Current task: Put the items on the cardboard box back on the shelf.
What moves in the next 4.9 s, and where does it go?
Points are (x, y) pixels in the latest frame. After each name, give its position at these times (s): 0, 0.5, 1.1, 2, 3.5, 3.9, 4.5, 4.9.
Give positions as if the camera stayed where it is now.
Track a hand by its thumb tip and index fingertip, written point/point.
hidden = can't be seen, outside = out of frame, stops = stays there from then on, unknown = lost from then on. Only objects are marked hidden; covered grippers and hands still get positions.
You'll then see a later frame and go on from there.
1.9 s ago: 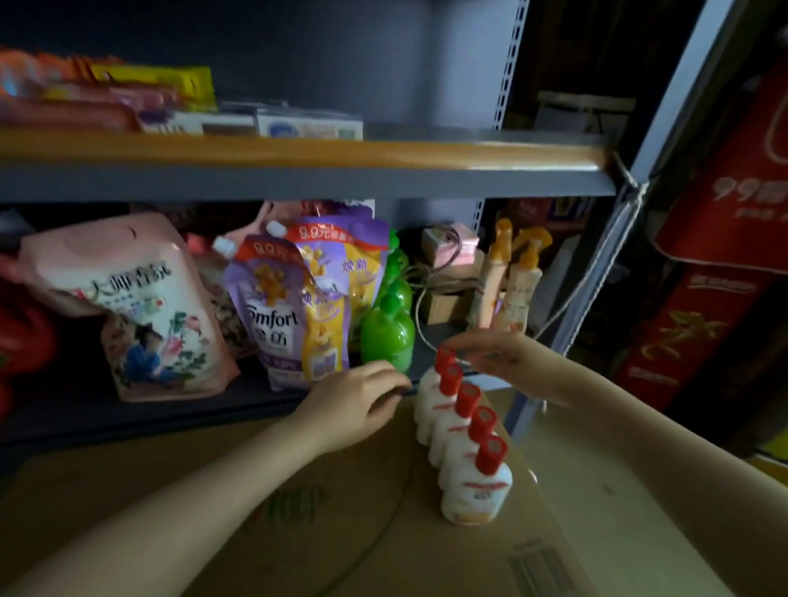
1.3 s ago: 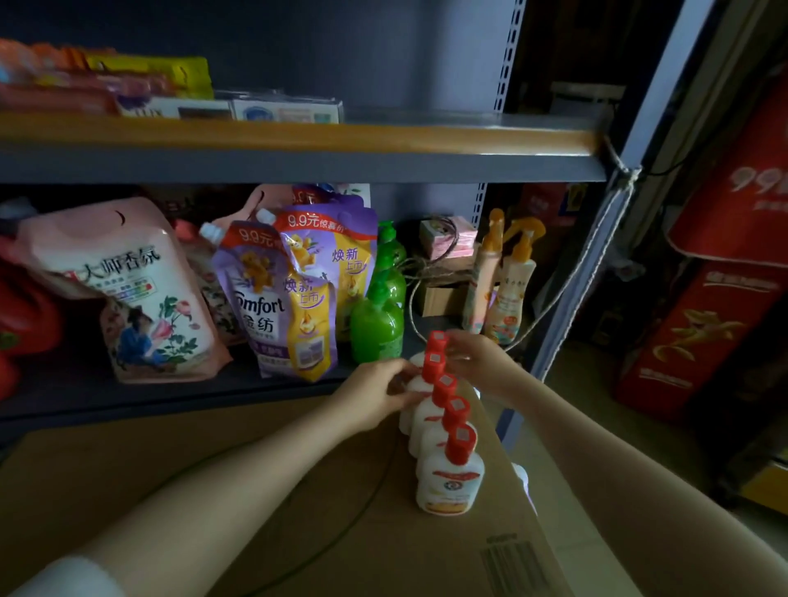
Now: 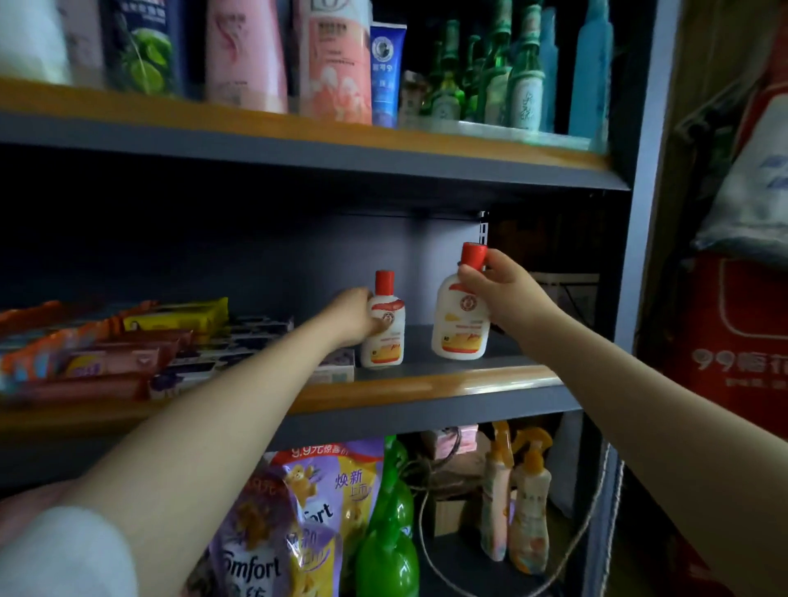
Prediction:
white lotion bottle with red cap: (463, 309) (404, 328) (388, 318) stops
white lotion bottle with red cap: outside outside outside outside (397, 325) stops
white lotion bottle with red cap: outside outside outside outside (428, 325) (417, 334) stops
left hand: (395, 320)/(385, 308) (367, 312)/(381, 296) outside/(430, 564) outside (399, 332)/(390, 303) (377, 341)/(387, 295) (367, 341)/(369, 298) (426, 439)/(438, 414)
right hand: (456, 263)/(456, 258) (392, 291)/(406, 279) (506, 584)/(500, 576) outside (420, 308)/(424, 302) (408, 356)/(413, 301) (412, 341)/(430, 293) (501, 561)/(491, 533)

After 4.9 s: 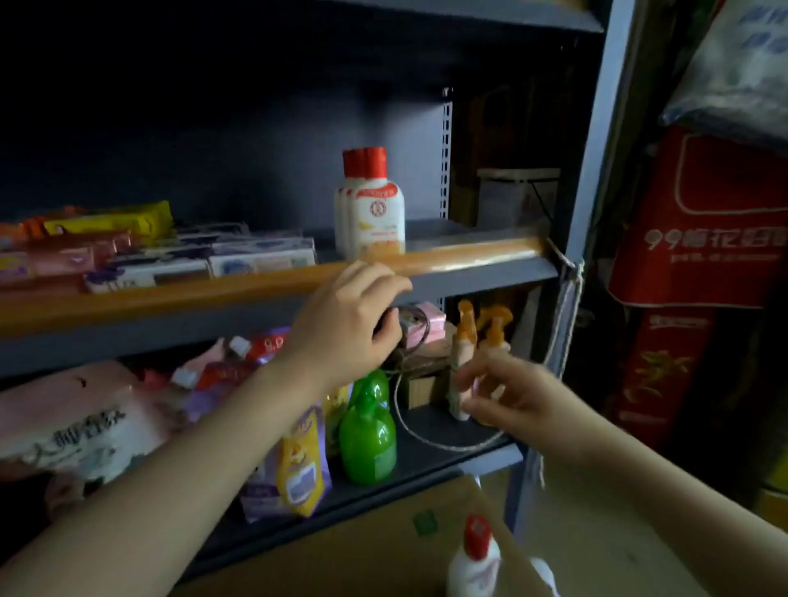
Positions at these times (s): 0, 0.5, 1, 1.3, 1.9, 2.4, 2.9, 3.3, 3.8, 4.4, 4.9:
white lotion bottle with red cap: (338, 209) (338, 209) (338, 209) (338, 209) (338, 209) (338, 209) (338, 209) (338, 209) (338, 209) (373, 218) (404, 227)
white lotion bottle with red cap: (474, 564) (467, 525) (443, 176) (419, 181) (391, 217) (387, 217) (378, 215) stops
white lotion bottle with red cap: (377, 213) (377, 213) (374, 209) (373, 210) (359, 212) stops
left hand: (390, 308)/(401, 287) (366, 330)/(374, 321) (375, 200)/(355, 182) (375, 201)/(364, 179) (335, 198)/(331, 173) (332, 220)/(347, 205) (304, 205)/(318, 181) (270, 230)/(292, 228) (356, 240)/(343, 223) (361, 259)/(334, 274) (361, 260)/(333, 258)
right hand: (462, 403)/(453, 383) (464, 531)/(457, 500) (438, 179)/(444, 150) (412, 178)/(413, 154) (378, 217)/(395, 172) (378, 244)/(374, 224) (394, 219)/(421, 169) (421, 258)/(420, 242) (467, 215)/(454, 217) (362, 234)/(357, 241) (384, 215)/(395, 216)

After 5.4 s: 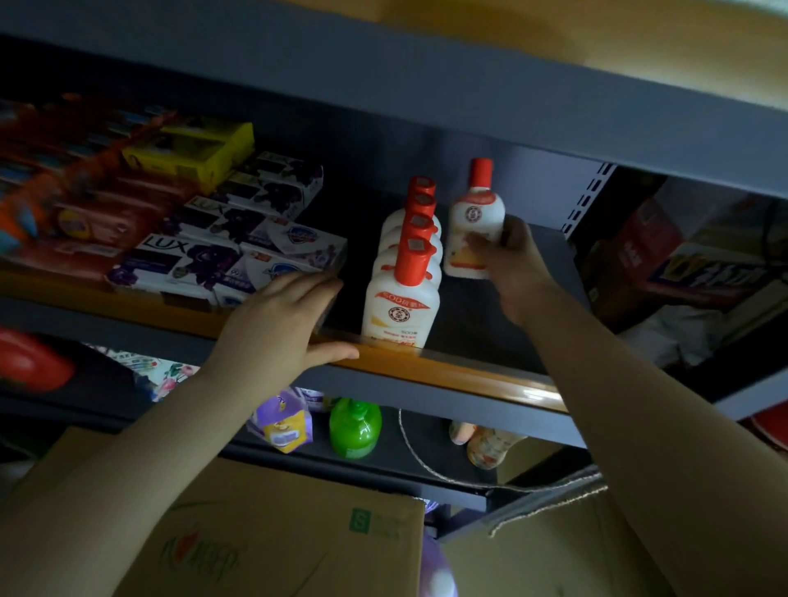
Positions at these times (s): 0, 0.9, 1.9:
white lotion bottle with red cap: (474, 227) (424, 208) (424, 208)
left hand: (358, 347)/(330, 294) (402, 351)/(365, 238) (399, 356)/(378, 243)
right hand: (463, 239)/(475, 228) (451, 287)/(446, 231) (453, 297)/(432, 208)

